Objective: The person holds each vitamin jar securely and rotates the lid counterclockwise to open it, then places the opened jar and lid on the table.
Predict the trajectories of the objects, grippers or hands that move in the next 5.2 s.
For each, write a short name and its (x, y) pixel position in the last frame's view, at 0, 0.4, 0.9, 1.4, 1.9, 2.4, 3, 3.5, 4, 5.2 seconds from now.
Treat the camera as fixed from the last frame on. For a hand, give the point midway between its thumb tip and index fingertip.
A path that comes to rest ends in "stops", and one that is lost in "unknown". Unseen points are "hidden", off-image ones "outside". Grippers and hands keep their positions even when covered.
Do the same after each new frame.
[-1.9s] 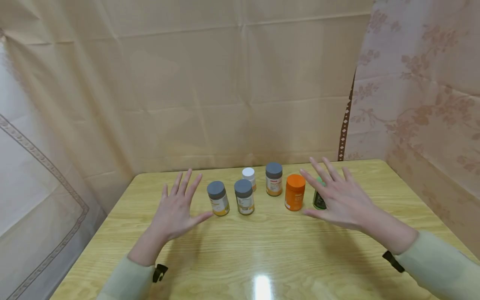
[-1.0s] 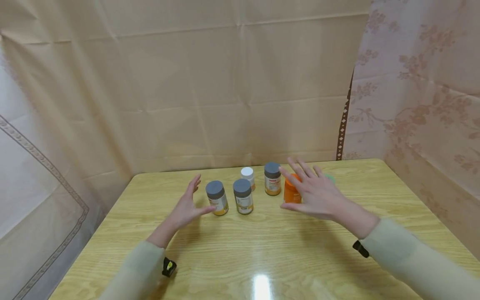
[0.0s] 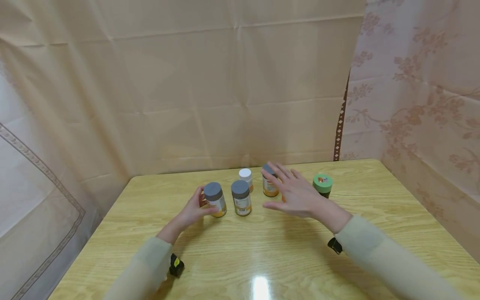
amber vitamin jar with white label: (217, 205) (217, 205) (215, 207) (207, 212) (199, 208) (202, 208) (205, 213) (207, 215) (211, 213) (208, 211)
gray lid with orange interior: (212, 191) (212, 191) (213, 190) (211, 195) (209, 193) (217, 197) (221, 203) (223, 205) (226, 203) (225, 201)
left hand: (215, 198) (216, 198) (215, 198) (210, 204) (206, 202) (210, 206) (214, 212) (216, 213) (219, 212) (218, 210)
right hand: (263, 186) (259, 183) (254, 174) (246, 176) (235, 181) (226, 192) (222, 203) (223, 205) (227, 204) (222, 201)

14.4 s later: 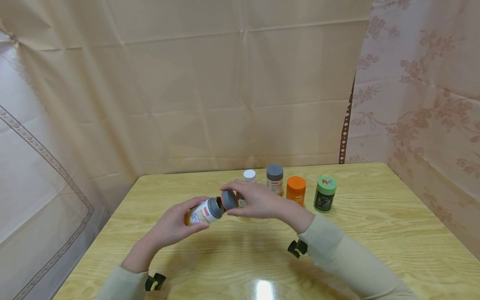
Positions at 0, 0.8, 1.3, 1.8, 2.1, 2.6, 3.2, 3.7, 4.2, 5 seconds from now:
amber vitamin jar with white label: (203, 212) (191, 209) (183, 206) (178, 205) stops
gray lid with orange interior: (229, 201) (226, 199) (221, 203) (211, 208) (208, 212) (202, 222) (198, 231) (198, 235) stops
left hand: (211, 213) (198, 210) (189, 207) (183, 205) (182, 204) (185, 203) (183, 205) (182, 205) (179, 210) (172, 204)
right hand: (225, 202) (224, 202) (219, 206) (210, 210) (207, 214) (201, 224) (198, 233) (200, 235) (204, 232) (223, 224)

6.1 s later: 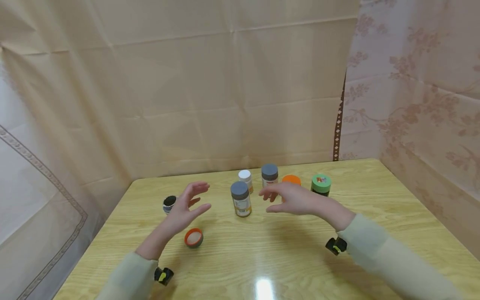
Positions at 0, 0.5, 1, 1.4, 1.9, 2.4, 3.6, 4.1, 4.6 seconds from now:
amber vitamin jar with white label: (242, 206) (242, 206) (242, 206) (239, 206) (240, 205) (237, 202) (219, 201) (219, 199) (220, 204)
left hand: (209, 194) (223, 189) (235, 194) (240, 196) (243, 196) (242, 194) (227, 198) (228, 199) (231, 204)
right hand: (263, 204) (278, 200) (288, 204) (295, 206) (300, 207) (298, 200) (268, 182) (249, 187) (239, 195)

